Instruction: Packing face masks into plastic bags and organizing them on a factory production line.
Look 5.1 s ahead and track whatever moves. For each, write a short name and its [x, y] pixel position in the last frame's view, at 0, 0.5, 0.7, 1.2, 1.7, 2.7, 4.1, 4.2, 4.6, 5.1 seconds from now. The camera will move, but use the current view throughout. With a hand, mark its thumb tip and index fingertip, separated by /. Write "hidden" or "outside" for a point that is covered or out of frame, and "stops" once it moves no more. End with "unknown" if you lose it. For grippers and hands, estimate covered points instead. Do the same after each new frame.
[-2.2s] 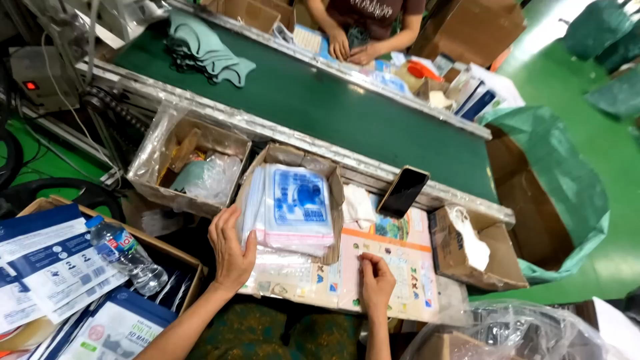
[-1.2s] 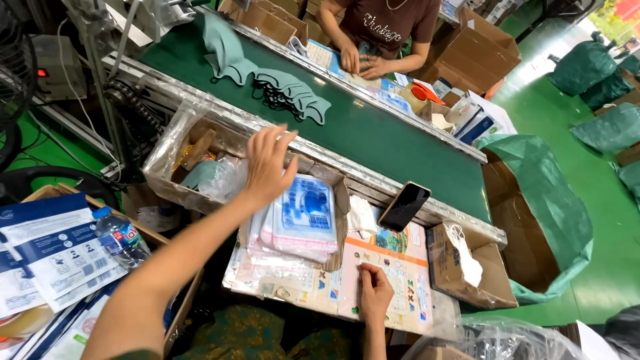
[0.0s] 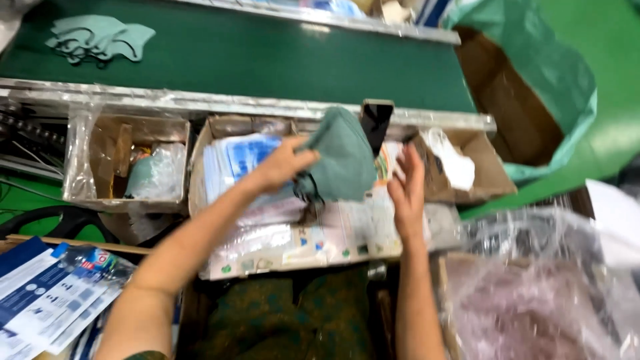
stack of green masks: [338, 158] [430, 246] [417, 224] [443, 221] [480, 215] [387, 291] [387, 186] [399, 191] [433, 201] [401, 211]
clear plastic bag: hidden hidden hidden hidden hidden hidden [344, 201] [348, 221] [386, 205] [377, 221]
left hand: [317, 157]/[323, 152] [312, 225]/[311, 211] [355, 265]/[349, 216] [384, 248]/[377, 205] [399, 254]/[387, 208] [336, 268]/[354, 258] [338, 199]/[336, 178] [348, 202]/[349, 170] [373, 226]/[378, 169] [384, 238]/[388, 211]
right hand: [391, 180]/[408, 150] [418, 235]/[423, 222] [406, 226]/[418, 209] [375, 249]/[396, 207] [376, 240]/[389, 209] [348, 250]/[364, 208] [366, 204]/[378, 199] [371, 208]/[372, 194] [403, 228]/[414, 207] [388, 242]/[392, 224]

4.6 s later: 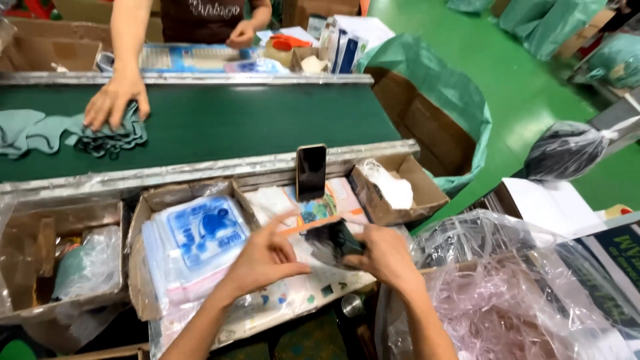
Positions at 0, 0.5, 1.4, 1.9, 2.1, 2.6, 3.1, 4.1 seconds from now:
stack of green masks: [335, 243] [324, 257] [332, 299] [337, 283] [341, 293] [340, 293] [339, 297] hidden
clear plastic bag: [322, 245] [319, 263] [329, 289] [331, 278] [336, 287] [337, 290] [334, 292] hidden
left hand: [310, 271]/[305, 212] [328, 279]/[328, 250] [334, 280]/[337, 232] [332, 275]/[319, 224] [340, 284]/[329, 235] [326, 278]/[332, 242] [303, 256]/[305, 257] [180, 153]/[141, 103]
right hand: [345, 263]/[351, 240] [336, 281]/[336, 261] [340, 240]/[340, 228] [515, 294]/[519, 282] [524, 359]/[529, 345] [381, 276]/[372, 261] [394, 273]/[391, 278] [316, 220]/[313, 214]

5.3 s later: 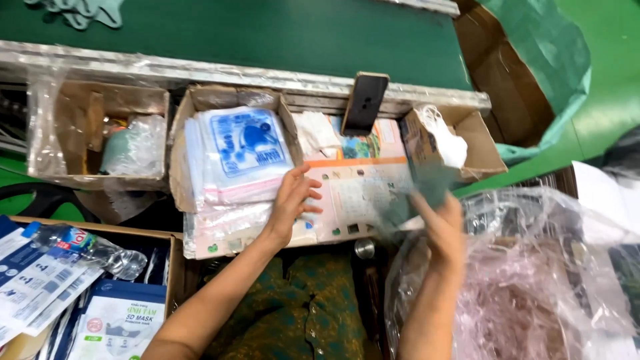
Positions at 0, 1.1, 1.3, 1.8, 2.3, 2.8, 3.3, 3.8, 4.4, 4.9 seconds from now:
stack of green masks: [415, 195] [357, 208] [358, 214] [363, 202] [356, 201] [350, 207] [336, 172] [357, 187] [359, 217] [373, 229]
clear plastic bag: hidden hidden hidden [244, 145] [256, 147] [253, 149] [271, 171] [327, 195] [350, 219] [375, 217]
left hand: [307, 182]/[309, 167] [356, 227]/[350, 167] [342, 227]/[368, 181] [272, 168]/[270, 163] [277, 163]/[275, 170] [282, 156]/[278, 157] [283, 149]/[283, 149] [346, 200]/[367, 173] [366, 220]/[372, 199] [373, 208]/[388, 175]
right hand: [411, 192]/[422, 176] [348, 221]/[355, 199] [343, 227]/[357, 190] [353, 216]/[365, 198] [346, 216]/[354, 201] [341, 219]/[349, 202] [325, 179]/[332, 170] [368, 182]/[370, 168] [360, 221]/[362, 200] [417, 194]/[425, 184]

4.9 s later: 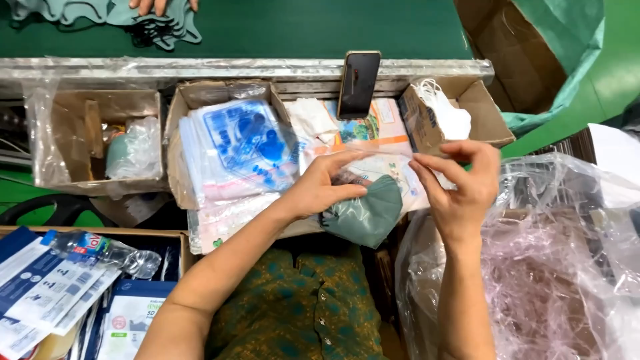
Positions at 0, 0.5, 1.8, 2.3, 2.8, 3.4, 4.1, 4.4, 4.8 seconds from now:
stack of green masks: [365, 211] [369, 229] [376, 245] [398, 124] hidden hidden hidden hidden hidden
clear plastic bag: [365, 198] [367, 222] [376, 239] [398, 118] hidden hidden hidden hidden hidden
stack of white masks: [446, 112] [446, 112] [446, 112] [446, 112] [446, 112] [442, 114] [481, 68] [385, 134] [337, 163]
left hand: [364, 190]/[377, 155] [372, 216]/[388, 172] [340, 196]/[348, 201] [292, 138]/[292, 120] [258, 152]/[256, 130] [252, 119]/[247, 92] [345, 121]/[342, 83] [382, 127]/[374, 120] [313, 141]/[340, 137]
right hand: [405, 171]/[412, 160] [479, 178]/[473, 180] [436, 233]/[429, 232] [442, 125]/[457, 127] [483, 81]/[487, 68] [439, 128]/[455, 106] [480, 89]/[482, 82] [405, 135]/[404, 117] [407, 175]/[409, 144]

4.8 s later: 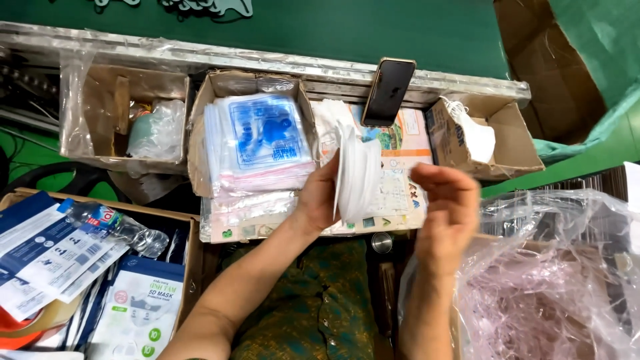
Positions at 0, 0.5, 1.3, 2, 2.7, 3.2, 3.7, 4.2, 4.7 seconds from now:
stack of white masks: [357, 175] [360, 189] [370, 185] [379, 188] [381, 169] [392, 174] [393, 174] [411, 135] [406, 135]
single white mask: hidden hidden hidden hidden hidden [472, 133] [464, 131] [468, 113] hidden
left hand: [337, 151]/[364, 149] [345, 159]/[377, 167] [350, 156]/[381, 157] [357, 159]/[385, 162] [355, 153]/[382, 155] [374, 165]/[379, 158] [380, 173]/[381, 163] [394, 129]/[394, 123] [396, 142]/[392, 125]
right hand: [435, 205]/[441, 172] [373, 215]/[400, 174] [383, 199]/[406, 170] [413, 194]/[409, 173] [390, 180]/[410, 156] [474, 142]/[483, 107] [461, 150]/[472, 117] [487, 102]/[484, 96] [459, 149]/[468, 120]

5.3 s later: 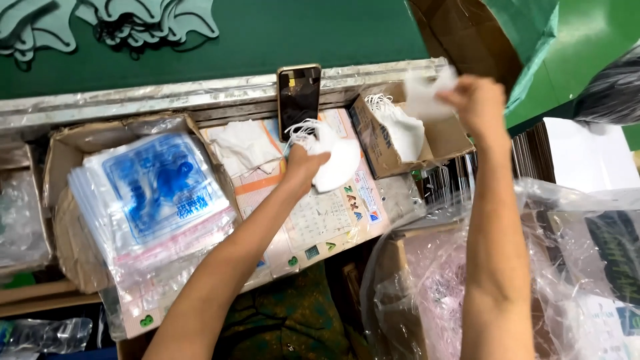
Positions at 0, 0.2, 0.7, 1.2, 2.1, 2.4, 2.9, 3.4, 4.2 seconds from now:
stack of green masks: [35, 28] [35, 28] [35, 28] [4, 6] [341, 214] [313, 226] [305, 272] [315, 293] [310, 248]
clear plastic bag: hidden hidden hidden [160, 212] [160, 212] [160, 212] [160, 212] [160, 212] [167, 226]
stack of white masks: [330, 158] [327, 151] [316, 172] [310, 207] stops
single white mask: [428, 92] [368, 143] hidden hidden hidden hidden hidden hidden hidden
left hand: [330, 155]/[321, 141] [332, 152]/[326, 145] [217, 156]/[213, 133] [74, 43]/outside [216, 277]/[220, 228] [299, 291]/[278, 242] [296, 303]/[263, 243] [277, 317]/[316, 274] [189, 226]/[189, 225]
right hand: [437, 96]/[445, 91] [380, 129]/[381, 127] [337, 158]/[337, 140] [336, 174]/[345, 153] [344, 231]/[354, 214] [303, 268]/[328, 227] [310, 283]/[310, 247] [288, 296]/[291, 243] [290, 292]/[304, 257]

